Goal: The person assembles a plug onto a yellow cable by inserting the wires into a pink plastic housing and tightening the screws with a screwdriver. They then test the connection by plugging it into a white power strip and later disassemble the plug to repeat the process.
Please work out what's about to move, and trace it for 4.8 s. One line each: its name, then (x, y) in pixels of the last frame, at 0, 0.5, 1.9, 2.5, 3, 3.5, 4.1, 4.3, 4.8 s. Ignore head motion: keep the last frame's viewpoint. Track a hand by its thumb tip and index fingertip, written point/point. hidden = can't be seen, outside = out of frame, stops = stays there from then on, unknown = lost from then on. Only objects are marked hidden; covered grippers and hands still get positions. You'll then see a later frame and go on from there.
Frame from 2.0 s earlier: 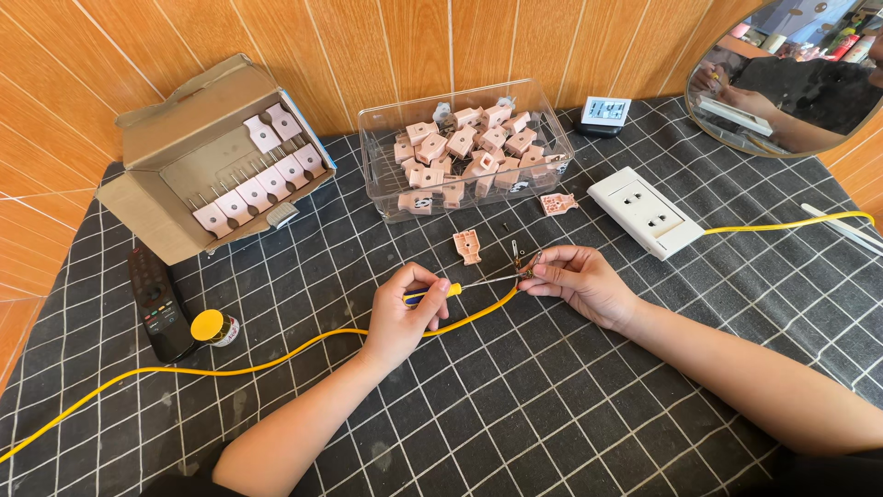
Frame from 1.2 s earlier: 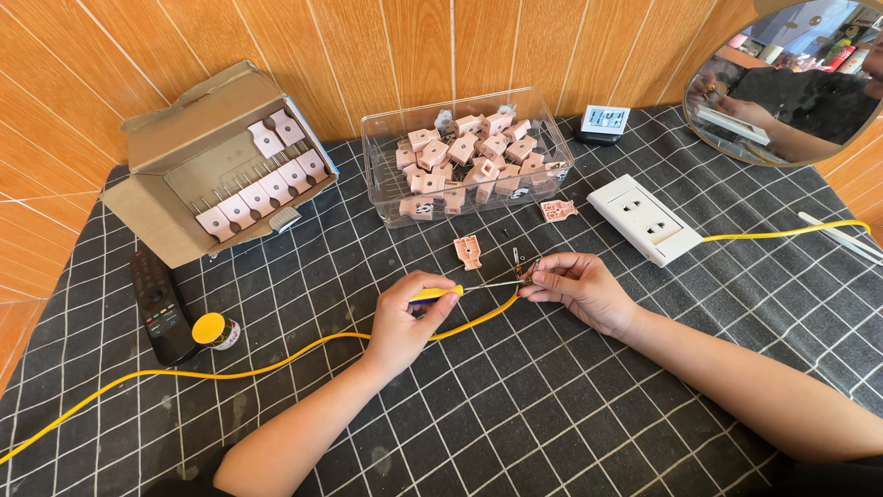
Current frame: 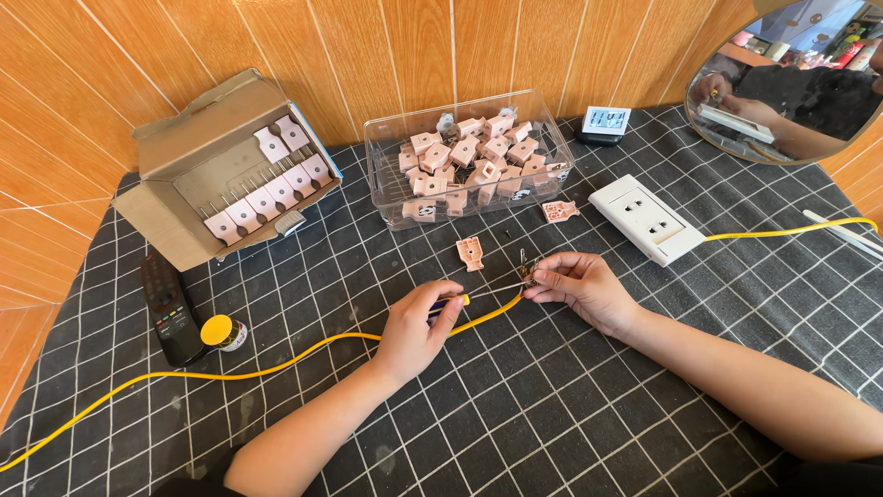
yellow and blue screwdriver: (462, 300) (459, 295) (428, 262) stops
yellow cable: (338, 335) (339, 334) (334, 337) (333, 351) (336, 352) (337, 360) (342, 366) stops
pink plug housing half: (559, 211) (559, 211) (559, 219) (549, 265) (538, 278) (530, 285) (527, 291) (530, 291) (535, 288)
left hand: (460, 298)/(461, 291) (459, 300)/(465, 293) (479, 322)/(476, 319) (481, 328)/(488, 317) (484, 339)/(496, 323) (480, 331)/(507, 313) (486, 334)/(508, 317) (490, 342)/(510, 317) (490, 349)/(512, 324)
right hand: (536, 275)/(532, 272) (536, 272)/(532, 271) (537, 269)/(553, 223) (540, 279)/(542, 254) (532, 280)/(519, 264) (526, 303)/(515, 262) (525, 297)/(510, 273) (531, 296)/(511, 280) (536, 295)/(517, 278)

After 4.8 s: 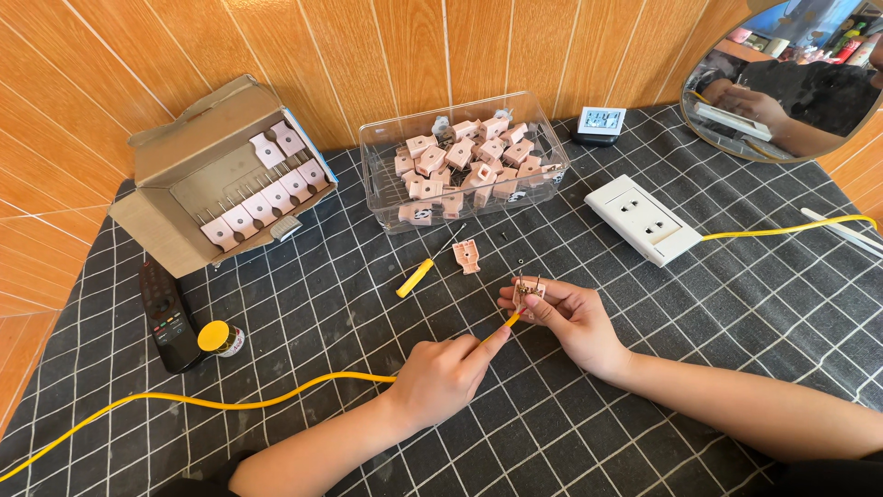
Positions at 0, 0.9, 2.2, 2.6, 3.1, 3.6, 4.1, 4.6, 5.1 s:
yellow cable: (339, 376) (340, 375) (323, 367) (326, 375) (325, 361) (325, 365) (383, 375) stops
pink plug housing half: (528, 293) (520, 297) (523, 295) (517, 306) (518, 306) (520, 309) (519, 305) stops
pink plug housing half: (466, 255) (466, 255) (466, 255) (466, 255) (466, 255) (466, 255) (467, 251) (464, 274) (476, 270)
left hand: (484, 354)/(506, 329) (486, 360)/(507, 335) (510, 275)/(511, 265) (516, 290)/(516, 279) (521, 291)/(521, 278) (516, 290)/(517, 279) (478, 285)/(479, 257) (469, 294)/(477, 256) (480, 293)/(488, 258)
right hand: (529, 300)/(511, 283) (525, 303)/(505, 277) (522, 291)/(507, 279) (513, 300)/(499, 286) (511, 303)/(498, 288) (514, 304)/(502, 292) (514, 303)/(501, 290) stops

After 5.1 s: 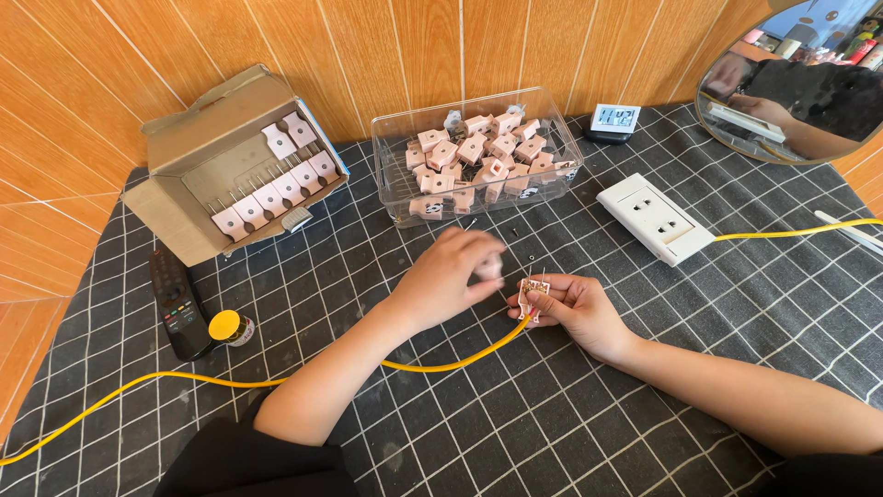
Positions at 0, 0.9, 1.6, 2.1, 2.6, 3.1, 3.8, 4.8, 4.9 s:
yellow cable: (392, 364) (340, 353) (347, 351) (341, 354) (329, 359) (328, 359) (328, 360) (341, 353) (340, 353)
pink plug housing half: (533, 297) (532, 299) (533, 299) (520, 303) (502, 294) stops
pink plug housing half: (488, 266) (531, 293) (533, 294) (520, 300) (502, 293) stops
small black screw: (515, 231) (515, 231) (515, 231) (515, 231) (515, 231) (513, 230) (551, 245) hidden hidden
left hand: (493, 289)/(501, 254) (531, 317)/(534, 300) (536, 309)/(503, 292) (531, 290)/(514, 310) (511, 261)/(493, 304) (511, 266)/(491, 304) (518, 268)/(502, 304) (525, 271)/(507, 304) (525, 270)/(507, 303)
right hand: (526, 293)/(514, 281) (526, 314)/(513, 281) (524, 314)/(524, 255) (520, 323)/(528, 250) (533, 244)/(524, 237) (523, 235)/(514, 229) (547, 247)/(551, 240) (517, 300)/(521, 296) (516, 299)/(519, 296)

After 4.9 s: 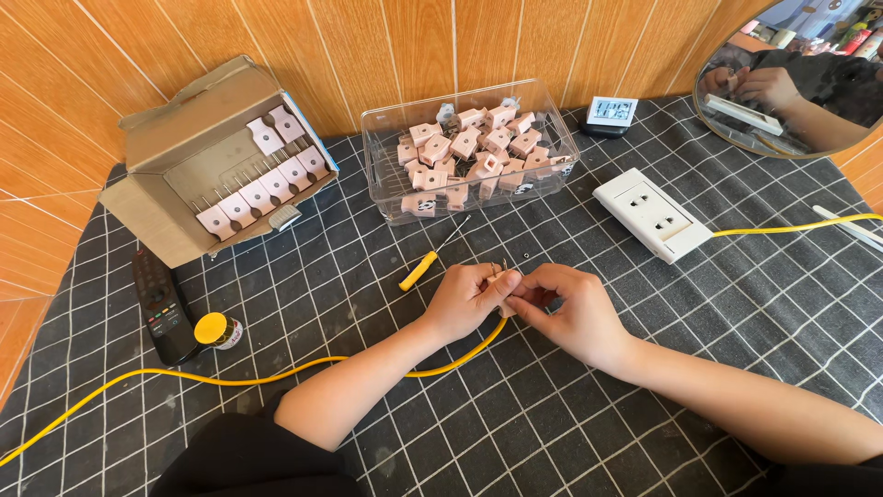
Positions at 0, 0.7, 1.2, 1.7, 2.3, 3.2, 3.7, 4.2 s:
yellow and blue screwdriver: (426, 261) (426, 261) (426, 261) (426, 261) (426, 261) (438, 237) (449, 271) (479, 287)
yellow cable: (331, 359) (329, 360) (329, 359) (328, 360) (326, 365) (345, 356) (363, 361) (417, 370)
pink plug housing half: (505, 294) (503, 291) (505, 293) (507, 301) (504, 304) (516, 275) stops
pink plug housing half: (505, 294) (503, 291) (505, 293) (507, 301) (504, 304) (516, 275) stops
left hand: (522, 272)/(502, 305) (504, 260)/(498, 296) (506, 264)/(503, 297) (511, 272)/(500, 307) (509, 271)/(496, 307) (432, 231)/(434, 234) (456, 274)/(450, 262) (480, 290)/(471, 291)
right hand: (512, 301)/(515, 297) (537, 258)/(531, 245) (532, 263)/(529, 254) (524, 271)/(517, 278) (513, 290)/(499, 298) (508, 288)/(508, 283) (508, 293)/(507, 284) (508, 297)/(507, 287)

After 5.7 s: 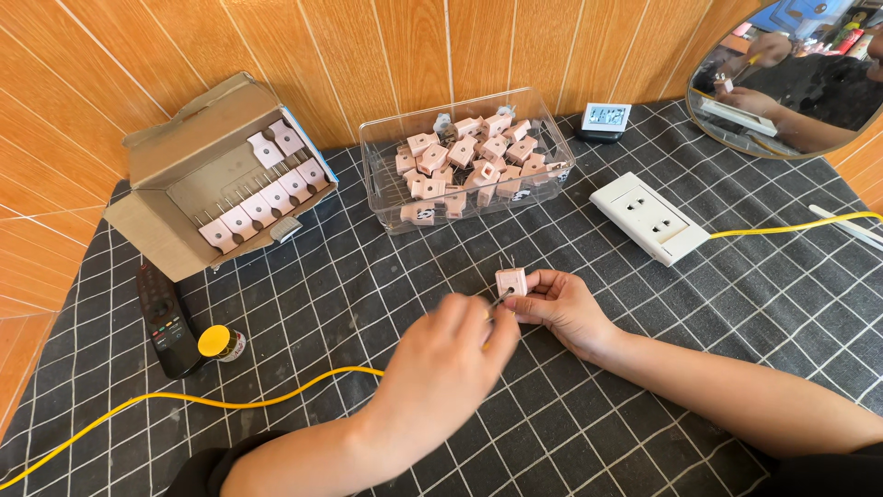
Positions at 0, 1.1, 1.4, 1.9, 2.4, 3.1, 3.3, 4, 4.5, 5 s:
yellow and blue screwdriver: (491, 320) (500, 315) (507, 319) (477, 316) (490, 306) (485, 319) (467, 305) (417, 268) stops
yellow cable: (342, 369) (344, 366) (344, 367) (345, 364) (344, 363) (345, 366) (382, 371) (340, 352) (333, 352) (337, 344)
pink plug housing half: (510, 284) (511, 281) (511, 282) (512, 280) (512, 280) (511, 280) (511, 282) (531, 269) (526, 303) (518, 311)
pink plug housing half: (510, 284) (511, 281) (511, 282) (512, 280) (512, 280) (511, 280) (511, 282) (524, 269) (526, 303) (518, 311)
left hand: (476, 332)/(497, 315) (493, 332)/(510, 319) (505, 336)/(516, 328) (470, 320)/(487, 285) (520, 323)/(482, 273) (498, 340)/(477, 352) (458, 272)/(453, 272) (552, 395)/(555, 380) (533, 329)/(525, 295) (527, 320)/(513, 294)
right hand: (511, 304)/(512, 292) (513, 300)/(513, 289) (512, 300)/(511, 287) (512, 299)/(511, 288) (512, 298)/(514, 286) (510, 297)/(513, 286) (502, 300)/(508, 289) (530, 262)/(510, 239) (514, 304)/(518, 294) (605, 227)/(661, 229)

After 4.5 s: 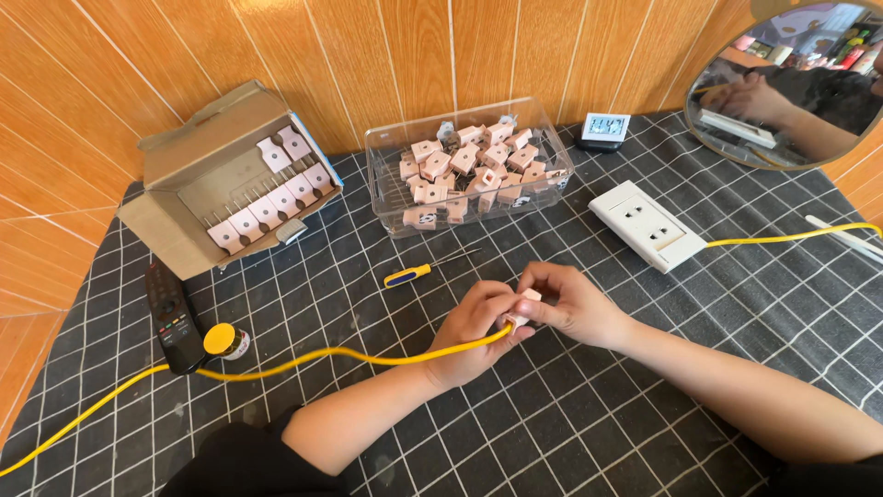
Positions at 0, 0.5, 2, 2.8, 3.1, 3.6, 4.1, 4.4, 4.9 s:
yellow cable: (335, 351) (339, 343) (345, 340) (348, 339) (347, 339) (345, 328) (345, 395) (336, 388) (336, 388)
pink plug housing half: (524, 306) (516, 314) (509, 306) (510, 309) (510, 311) (518, 302) (562, 404) (545, 402) (545, 402)
pink plug housing half: (524, 306) (516, 314) (509, 306) (510, 309) (510, 311) (518, 302) (562, 404) (545, 402) (545, 402)
white power strip: (647, 226) (637, 226) (607, 241) (605, 243) (609, 243) (598, 247) (525, 318) stops
left hand: (531, 332)/(523, 299) (525, 323)/(512, 298) (520, 320)/(501, 300) (519, 322)/(502, 302) (520, 323)/(501, 302) (513, 291)/(507, 293) (585, 485)/(518, 493) (552, 393)/(543, 378) (519, 361)/(493, 296)
right hand: (512, 308)/(517, 299) (603, 235)/(659, 238) (585, 276)/(597, 215) (582, 282)/(593, 216) (582, 282)/(592, 215) (586, 283)/(591, 224) (536, 361)/(504, 274) (555, 368)/(510, 272) (555, 370)/(519, 277)

